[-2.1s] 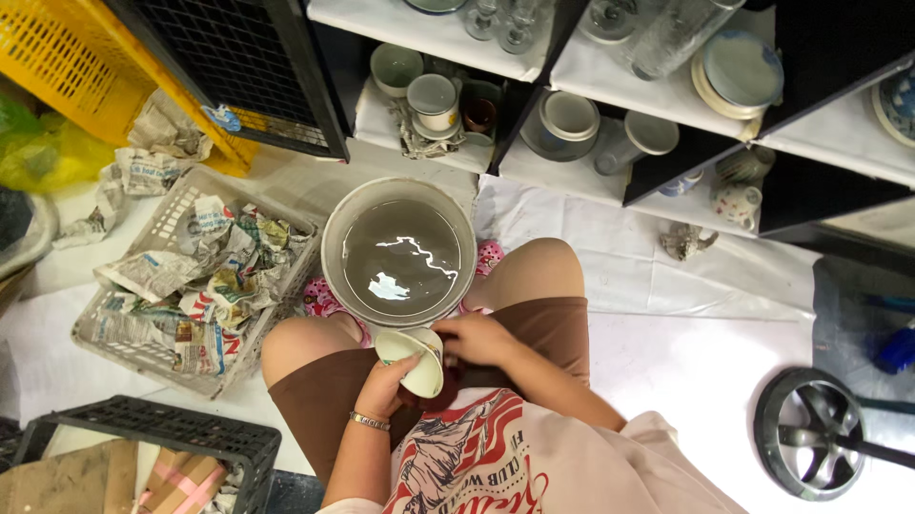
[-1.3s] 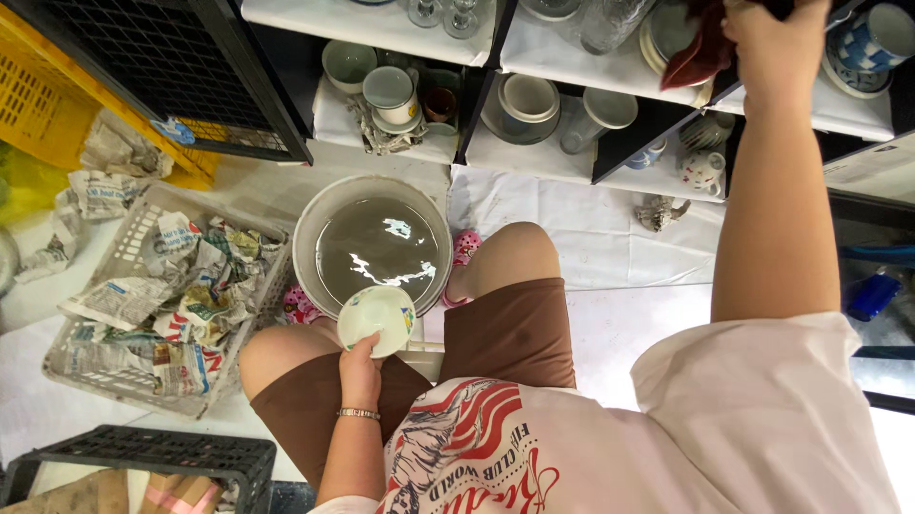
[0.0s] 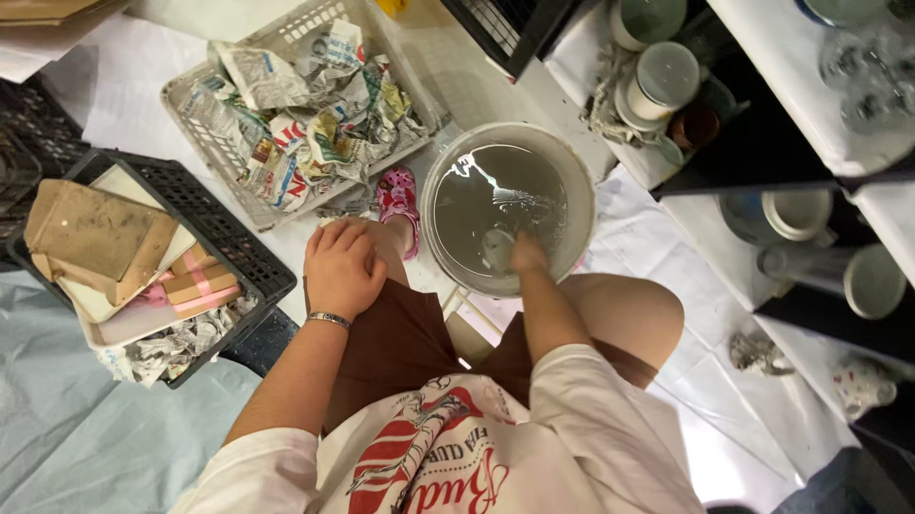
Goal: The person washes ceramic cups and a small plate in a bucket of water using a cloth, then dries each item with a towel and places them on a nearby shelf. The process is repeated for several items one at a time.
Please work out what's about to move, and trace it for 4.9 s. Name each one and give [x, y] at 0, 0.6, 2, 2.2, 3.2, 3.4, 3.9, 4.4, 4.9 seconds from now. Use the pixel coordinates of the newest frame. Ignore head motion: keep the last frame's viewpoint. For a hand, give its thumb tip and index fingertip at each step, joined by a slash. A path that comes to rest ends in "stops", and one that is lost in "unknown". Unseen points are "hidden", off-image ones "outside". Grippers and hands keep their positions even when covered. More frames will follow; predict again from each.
small white patterned ceramic bowl: [497, 248] [484, 239] [523, 224] [502, 245] [494, 246] [480, 238] [541, 218] [493, 211] [492, 246]
right hand: [518, 234]/[520, 223] [496, 237]/[494, 234] [530, 237]/[543, 211] [516, 241]/[520, 226] [509, 251]/[510, 225] [492, 246]/[497, 223] [529, 241]/[540, 217] [505, 223]/[518, 203] [507, 241]/[515, 226]

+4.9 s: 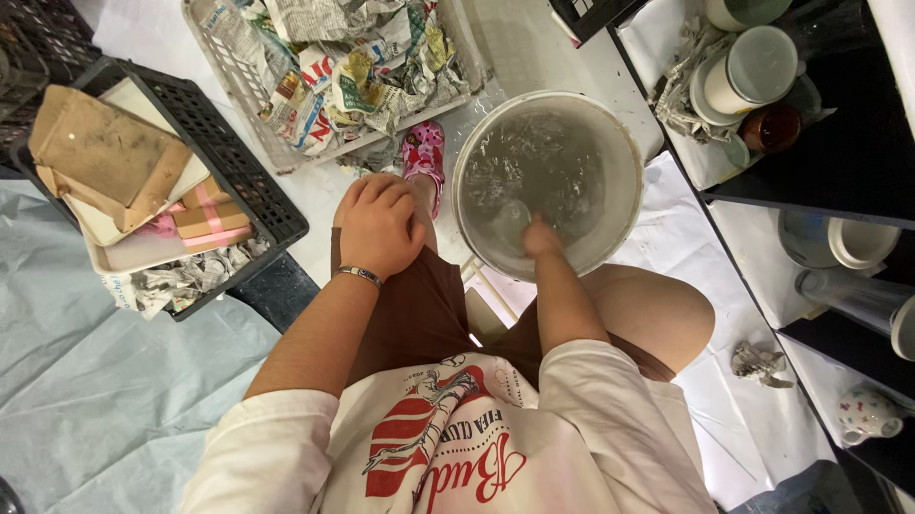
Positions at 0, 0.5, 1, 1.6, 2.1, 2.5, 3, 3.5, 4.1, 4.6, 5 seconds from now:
small white patterned ceramic bowl: [512, 223] [573, 184] [501, 215] [534, 215] [524, 187] [516, 219] [565, 182] [501, 218] [534, 210] [507, 199] [565, 181]
right hand: [529, 221]/[539, 206] [578, 200]/[602, 187] [519, 218]/[527, 200] [533, 229]/[538, 228] [543, 205]/[553, 175] [525, 222]/[533, 203] [568, 205]/[591, 176] [516, 223]/[524, 203] [543, 220]/[556, 204] [518, 208]/[527, 191] [570, 208]/[586, 172]

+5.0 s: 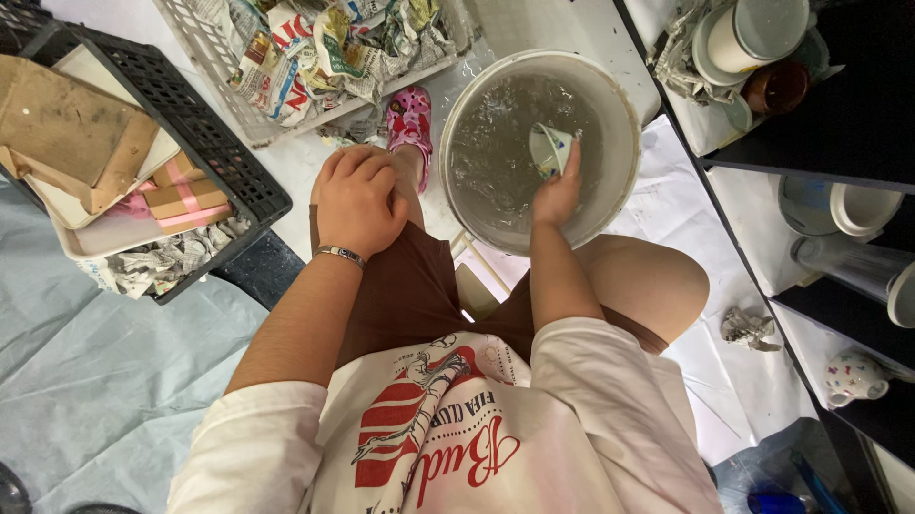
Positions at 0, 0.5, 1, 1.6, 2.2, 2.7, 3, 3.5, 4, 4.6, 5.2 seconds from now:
small white patterned ceramic bowl: [552, 150] [491, 191] [521, 158] [491, 185] [506, 187] [524, 155] [548, 164] [496, 168] [576, 137] [704, 160] [499, 230]
left hand: [398, 192]/[392, 179] [397, 193]/[393, 178] [396, 194]/[391, 179] [398, 194]/[393, 180] [397, 193]/[392, 179] [396, 194]/[391, 179] [394, 192]/[393, 176] [394, 191]/[389, 178] [396, 185]/[394, 170] [410, 204]/[406, 187] [479, 238]/[484, 196]
right hand: [557, 179]/[574, 140] [508, 197]/[511, 180] [539, 176]/[547, 146] [510, 191]/[513, 175] [520, 191]/[533, 178] [534, 167]/[553, 150] [550, 188]/[580, 165] [507, 186]/[516, 167] [599, 153]/[625, 120] [733, 190]/[783, 168] [537, 261]/[499, 226]

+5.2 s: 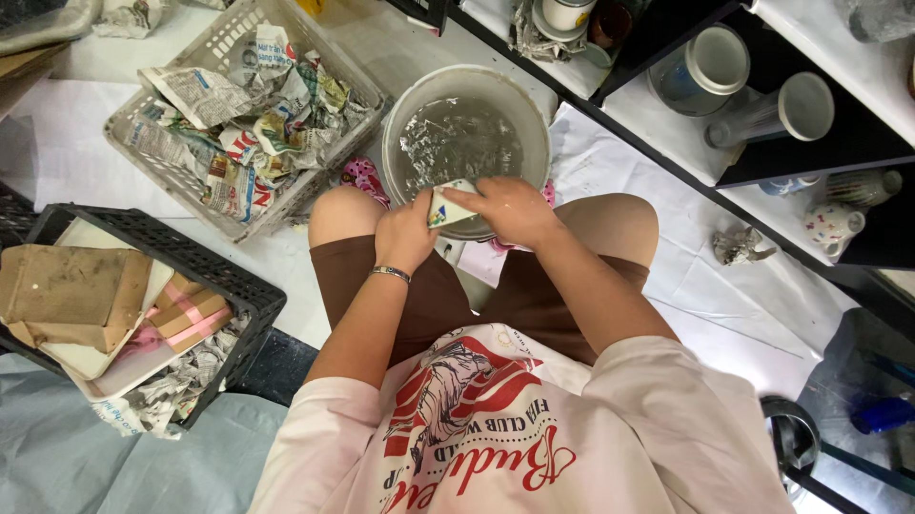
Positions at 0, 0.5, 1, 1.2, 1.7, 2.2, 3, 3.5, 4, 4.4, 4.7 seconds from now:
small white patterned ceramic bowl: [452, 204] [441, 192] [442, 193] [443, 196] [445, 199] [433, 166] [425, 166] [431, 175] [423, 166] [442, 173] [444, 177]
dark red cloth: hidden hidden hidden hidden hidden outside outside [862, 113] [777, 171] [689, 230] [630, 245]
left hand: [442, 223]/[431, 187] [420, 212]/[408, 180] [419, 216]/[408, 181] [421, 214]/[411, 184] [416, 211]/[415, 181] [416, 182]/[408, 149] [409, 185]/[400, 158] [420, 181]/[406, 148] [413, 186]/[401, 149] [424, 178]/[415, 158] [425, 182]/[422, 166]
right hand: [490, 213]/[444, 194] [512, 136]/[518, 134] [565, 109]/[572, 109] [600, 105]/[607, 109] [494, 233]/[493, 194] [614, 214]/[629, 185] outside unknown

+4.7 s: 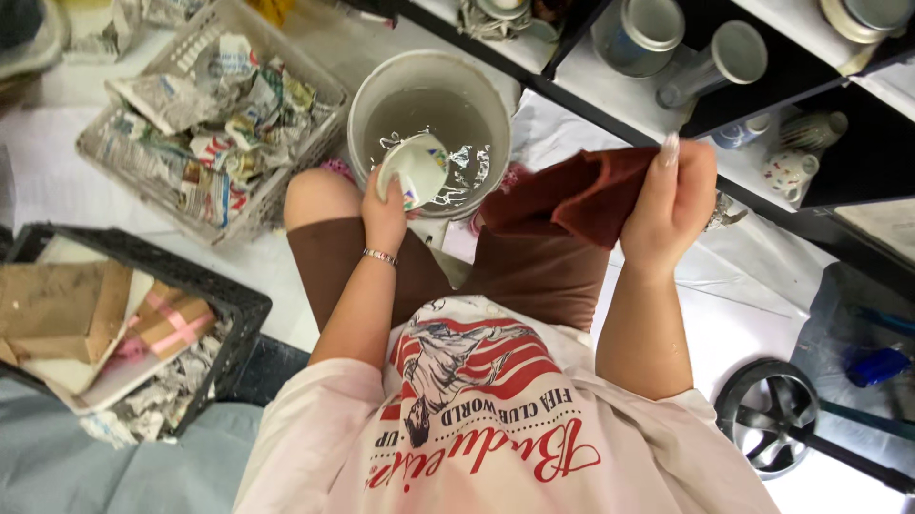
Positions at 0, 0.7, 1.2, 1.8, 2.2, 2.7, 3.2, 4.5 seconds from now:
small white patterned ceramic bowl: [413, 171] [461, 182] [462, 177] [465, 182] [456, 171] [445, 173] hidden hidden
dark red cloth: [579, 197] [408, 195] [421, 197] [426, 206] [408, 212] [407, 212] [432, 206] [467, 197]
left hand: [395, 177]/[391, 163] [423, 201]/[429, 192] [431, 202]/[432, 191] [426, 202]/[429, 198] [418, 195]/[435, 172] [407, 191]/[439, 172] [431, 193]/[443, 176] [447, 216]/[435, 165]
right hand: [668, 148]/[653, 161] [413, 206]/[414, 191] [423, 210]/[443, 183] [415, 216]/[428, 214] [434, 201]/[460, 195] [469, 195]/[478, 197] [467, 193]/[486, 166] [520, 153]/[505, 182]

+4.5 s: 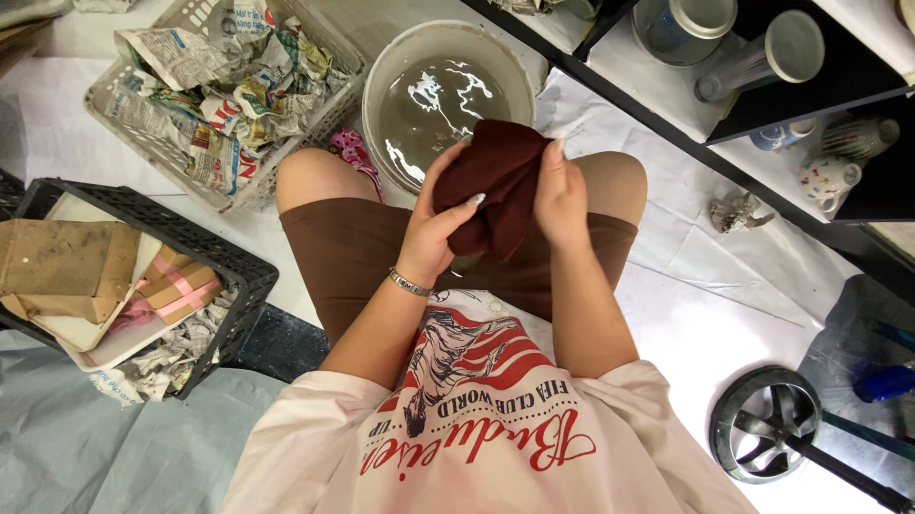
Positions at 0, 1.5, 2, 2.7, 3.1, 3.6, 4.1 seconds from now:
dark red cloth: [493, 186] [510, 163] [464, 188] [495, 181] [489, 194] [523, 181] [505, 174]
left hand: [471, 205]/[462, 149] [469, 226]/[479, 168] [444, 205]/[447, 159] [479, 188]/[467, 153] [466, 186]/[457, 169] [504, 211]/[483, 154] [488, 195]/[490, 178]
right hand: [554, 142]/[532, 171] [461, 194]/[475, 216] [491, 186]/[505, 158] [524, 175]/[530, 149] [492, 210]/[522, 136] [553, 174]/[565, 147] [528, 191]/[542, 142]

